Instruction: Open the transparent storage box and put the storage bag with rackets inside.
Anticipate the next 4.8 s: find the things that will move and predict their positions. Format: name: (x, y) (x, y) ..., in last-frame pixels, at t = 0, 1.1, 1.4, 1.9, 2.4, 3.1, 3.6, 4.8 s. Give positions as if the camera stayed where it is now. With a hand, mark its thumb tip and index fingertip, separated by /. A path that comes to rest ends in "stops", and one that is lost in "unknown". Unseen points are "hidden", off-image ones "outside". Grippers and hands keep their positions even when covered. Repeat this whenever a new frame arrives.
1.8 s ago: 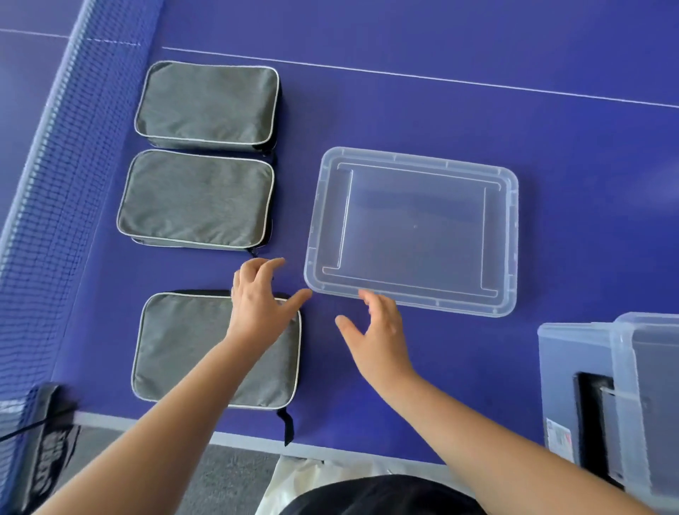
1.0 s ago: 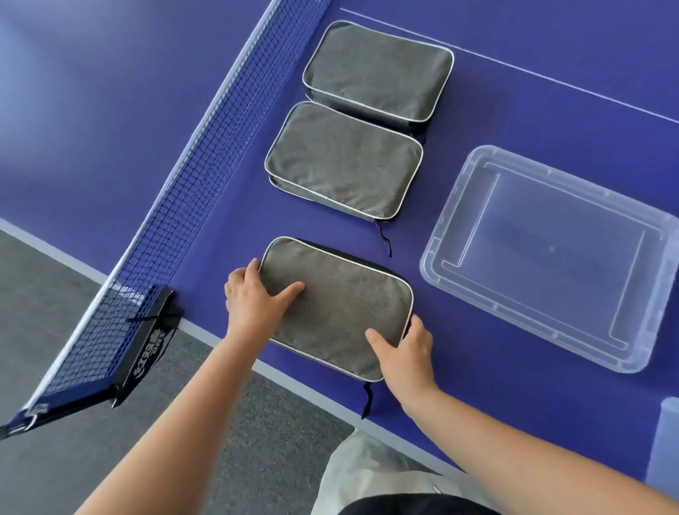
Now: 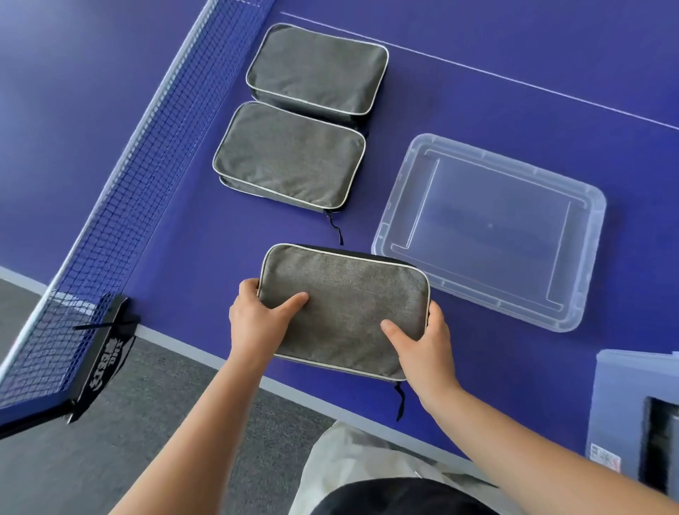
gray racket bag with white piping: (344, 311) outside outside (642, 423) (642, 426) outside stops
left hand: (305, 291)/(267, 282) outside outside outside/(653, 432) outside (603, 463)/(555, 400) (317, 297)/(301, 278) (251, 133)/(234, 128)
right hand: (384, 319)/(419, 298) outside outside outside outside outside (401, 301)/(411, 278) (318, 152)/(338, 167)

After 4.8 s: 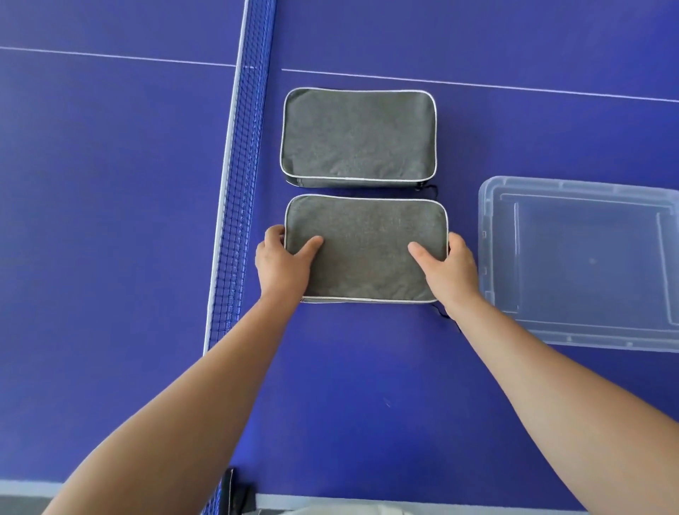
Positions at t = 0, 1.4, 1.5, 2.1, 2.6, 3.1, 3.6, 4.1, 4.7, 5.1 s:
gray racket bag with white piping: (366, 248) outside outside outside outside outside outside outside stops
left hand: (319, 236)/(288, 230) outside outside outside outside outside outside outside outside/(550, 510) (465, 422)/(418, 391)
right hand: (410, 242)/(427, 247) outside outside outside outside outside outside outside outside (548, 412)/(534, 357)

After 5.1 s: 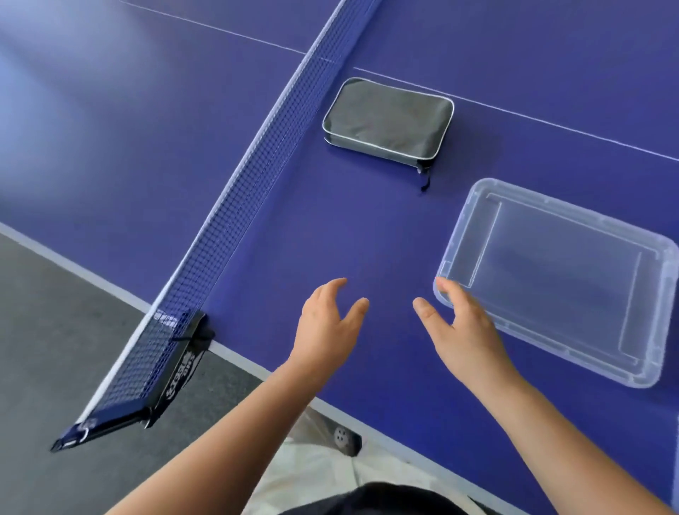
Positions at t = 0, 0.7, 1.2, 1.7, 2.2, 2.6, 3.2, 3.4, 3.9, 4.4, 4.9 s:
gray racket bag with white piping: (388, 120) (388, 120) (391, 133) (390, 146) (393, 234) (450, 372) outside outside outside outside outside
left hand: (362, 294)/(342, 274) (343, 130)/(330, 119) (364, 106)/(334, 99) (362, 112)/(336, 105) (357, 195)/(333, 169) (430, 341)/(406, 286) outside outside outside outside outside
right hand: (421, 298)/(435, 272) (395, 151)/(417, 148) (404, 120)/(444, 112) (402, 126)/(456, 116) (408, 224)/(484, 226) (498, 425)/(600, 453) outside outside outside outside outside

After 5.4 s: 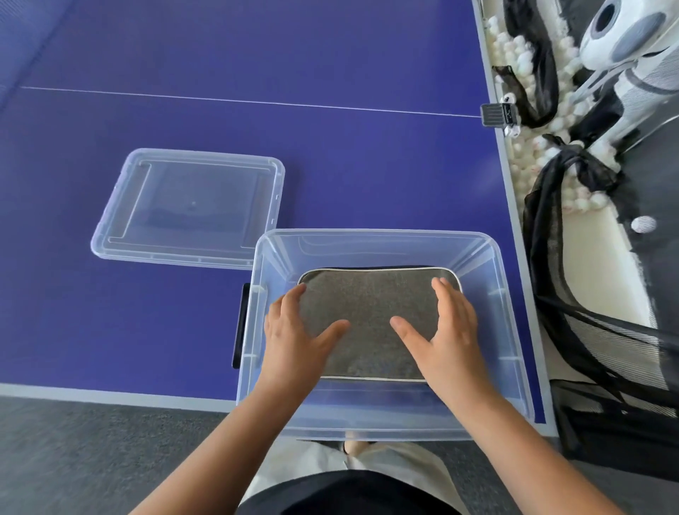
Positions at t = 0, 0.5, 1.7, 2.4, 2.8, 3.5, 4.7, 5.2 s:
transparent plastic box lid: (192, 206) (192, 206) (192, 204) (183, 205) (136, 206) (244, 288) (383, 329) (383, 329)
left hand: (344, 319)/(305, 282) (206, 267)/(193, 238) (149, 194)/(109, 181) (137, 195)/(101, 185) (82, 199)/(41, 190) (166, 279)/(128, 246) (282, 317)/(239, 296) (274, 321)/(252, 315)
right hand: (394, 321)/(435, 279) (246, 265)/(268, 236) (231, 210)/(269, 198) (227, 210)/(274, 203) (190, 204)/(246, 188) (342, 282)/(364, 263) (487, 330)/(509, 307) (485, 329)/(526, 311)

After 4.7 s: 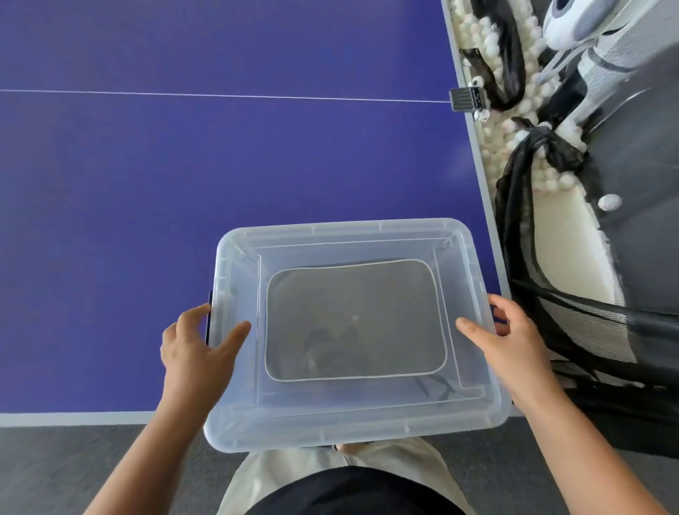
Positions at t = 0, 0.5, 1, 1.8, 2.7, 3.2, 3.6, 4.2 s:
left hand: (250, 323)/(203, 304) (241, 328)/(219, 323) (240, 328)/(204, 315) (239, 334)/(222, 332) (295, 332)/(271, 299) (485, 321)/(474, 284) (480, 315)/(473, 270) (477, 313)/(456, 265)
right hand: (459, 320)/(480, 295) (457, 319)/(497, 297) (406, 331)/(427, 293) (243, 347)/(238, 318) (309, 349)/(316, 310) (485, 334)/(504, 298) (477, 320)/(497, 299) (471, 329)/(501, 296)

